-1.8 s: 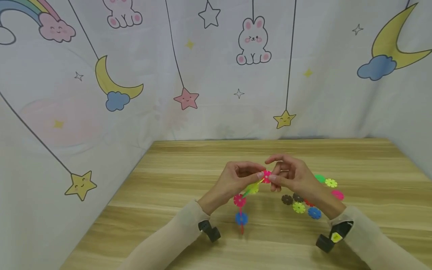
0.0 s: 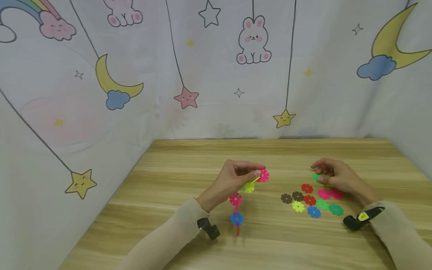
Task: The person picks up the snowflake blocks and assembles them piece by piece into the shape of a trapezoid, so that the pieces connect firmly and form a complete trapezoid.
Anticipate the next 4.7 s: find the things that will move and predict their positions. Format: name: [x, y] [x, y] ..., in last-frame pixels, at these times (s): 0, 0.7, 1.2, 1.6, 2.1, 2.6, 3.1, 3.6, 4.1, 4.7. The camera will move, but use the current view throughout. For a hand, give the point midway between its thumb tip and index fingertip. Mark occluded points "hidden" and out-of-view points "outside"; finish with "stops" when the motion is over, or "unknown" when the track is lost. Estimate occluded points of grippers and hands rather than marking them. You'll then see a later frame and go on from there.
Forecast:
multicolored snowflake block chain: [248, 187] [248, 189] [250, 188] [252, 190] [251, 190] [253, 194] stops
green snowflake block: [317, 178] [304, 170] [285, 173] [276, 176] [274, 177] [273, 176] [273, 180] [272, 176] [270, 177] [268, 174]
right hand: [308, 172] [297, 169] [279, 170] [272, 175] [270, 176] [268, 178] [268, 182] [267, 176] [268, 177] [314, 162]

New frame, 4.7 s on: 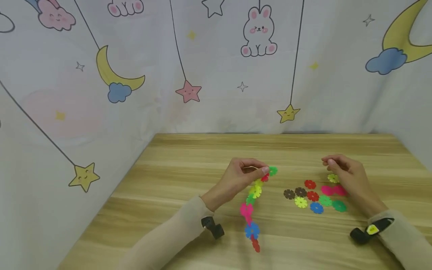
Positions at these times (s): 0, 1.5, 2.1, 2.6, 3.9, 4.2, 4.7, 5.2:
multicolored snowflake block chain: [255, 191] [259, 195] [259, 195] [258, 194] [259, 205] [259, 202] [258, 214] [254, 214]
green snowflake block: [273, 171] [274, 173] [277, 175] [277, 176] [283, 186] [284, 182] [276, 190] [271, 189]
yellow snowflake block: [333, 178] [328, 175] [303, 173] [292, 176] [290, 184] [291, 179] [286, 187] [282, 187]
left hand: [264, 170] [267, 171] [269, 171] [270, 172] [276, 178] [275, 176] [275, 178] [274, 180]
right hand: [319, 159] [317, 171] [294, 169] [287, 173] [282, 179] [282, 175] [279, 178] [295, 164]

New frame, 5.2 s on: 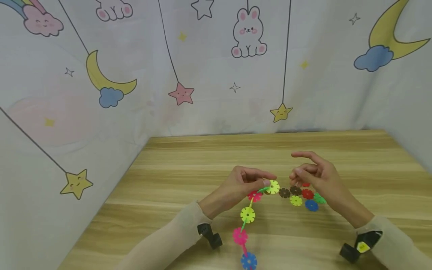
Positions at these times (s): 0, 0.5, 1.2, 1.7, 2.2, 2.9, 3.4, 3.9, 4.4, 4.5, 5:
multicolored snowflake block chain: [248, 214] [247, 214] [248, 217] [248, 215] [249, 213] [248, 215] [248, 217] [244, 218] [246, 220] [253, 228] [249, 225]
green snowflake block: [264, 189] [263, 190] [265, 192] [264, 191] [262, 187] [263, 191] [264, 193] [262, 198] stops
yellow snowflake block: [273, 187] [272, 188] [274, 190] [273, 189] [271, 184] [272, 188] [273, 191] [271, 197] stops
red snowflake block: [305, 184] [305, 184] [305, 182] [295, 179] [288, 181] [284, 184] [282, 186] [280, 194] [277, 188] stops
right hand: [287, 163] [300, 169] [296, 176] [288, 179] [283, 182] [279, 185] [275, 187] [275, 197] [275, 187] stops

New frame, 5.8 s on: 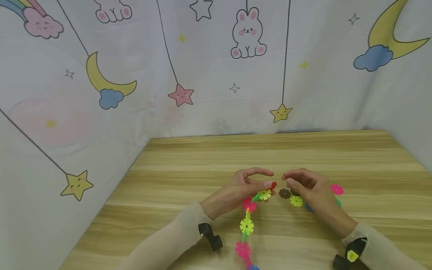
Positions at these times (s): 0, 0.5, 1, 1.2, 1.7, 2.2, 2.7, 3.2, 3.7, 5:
multicolored snowflake block chain: [247, 227] [240, 222] [240, 222] [240, 222] [239, 222] [241, 222] [241, 221] [242, 223] [241, 225] [244, 238]
green snowflake block: [257, 197] [255, 196] [254, 197] [254, 197] [254, 197] [254, 196] [254, 196] [255, 197] [255, 199] [251, 209]
yellow snowflake block: [265, 194] [263, 195] [263, 195] [264, 196] [263, 195] [264, 195] [264, 194] [264, 196] [263, 198] [257, 201]
red snowflake block: [273, 186] [273, 187] [273, 188] [273, 189] [272, 188] [273, 188] [273, 187] [273, 188] [272, 192] [265, 194]
brown snowflake block: [285, 194] [285, 194] [288, 191] [287, 185] [284, 181] [282, 182] [280, 182] [280, 183] [277, 185] [272, 189]
right hand: [281, 177] [277, 187] [279, 186] [279, 182] [278, 179] [275, 180] [274, 181] [275, 182] [273, 183] [284, 176]

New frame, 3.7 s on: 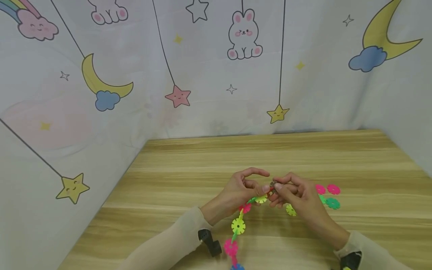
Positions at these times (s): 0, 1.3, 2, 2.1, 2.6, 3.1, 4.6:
multicolored snowflake block chain: [238, 227] [241, 239] [252, 242] [255, 243] [263, 243] [274, 242] [299, 239]
green snowflake block: [252, 200] [248, 210] [251, 209] [252, 210] [254, 211] [261, 211] [275, 211]
yellow snowflake block: [261, 199] [255, 202] [255, 201] [256, 201] [257, 202] [261, 201] [271, 200]
red snowflake block: [269, 193] [263, 195] [260, 192] [260, 192] [260, 193] [261, 192] [268, 191]
brown snowflake block: [274, 186] [269, 189] [266, 186] [266, 186] [264, 186] [265, 185] [266, 183]
brown snowflake block: [293, 196] [293, 196] [293, 196] [293, 196] [286, 191] [279, 187] [272, 185]
right hand: [269, 184] [281, 176] [286, 186] [285, 187] [279, 186] [275, 185] [269, 191]

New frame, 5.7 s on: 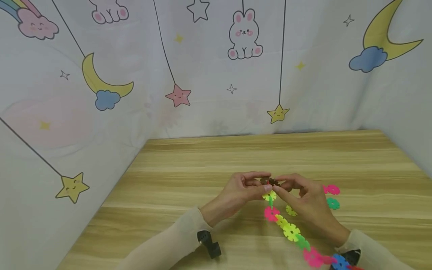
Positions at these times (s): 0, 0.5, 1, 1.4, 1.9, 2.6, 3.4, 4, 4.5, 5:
multicolored snowflake block chain: [292, 232] [292, 241] [288, 241] [284, 238] [285, 239] [282, 233] [267, 195] [266, 201] [267, 198] [260, 201]
green snowflake block: [271, 204] [270, 213] [265, 214] [263, 212] [264, 213] [261, 207] [247, 168] [248, 173] [247, 170] [243, 183]
yellow snowflake block: [269, 196] [268, 203] [263, 204] [261, 202] [262, 202] [259, 196] [246, 157] [247, 163] [245, 160] [241, 175]
brown snowflake block: [273, 181] [271, 188] [267, 192] [266, 190] [268, 191] [265, 185] [252, 145] [254, 151] [250, 149] hidden
yellow snowflake block: [291, 211] [291, 211] [291, 211] [291, 211] [292, 207] [281, 190] [261, 147] [257, 151] [254, 147] [249, 164]
left hand: [265, 181] [265, 182] [265, 184] [263, 182] [264, 182] [260, 175] [249, 138] [250, 142] [248, 141] [250, 156]
right hand: [270, 185] [267, 192] [274, 185] [281, 197] [282, 204] [274, 183] [258, 145] [256, 148] [256, 145] [254, 150]

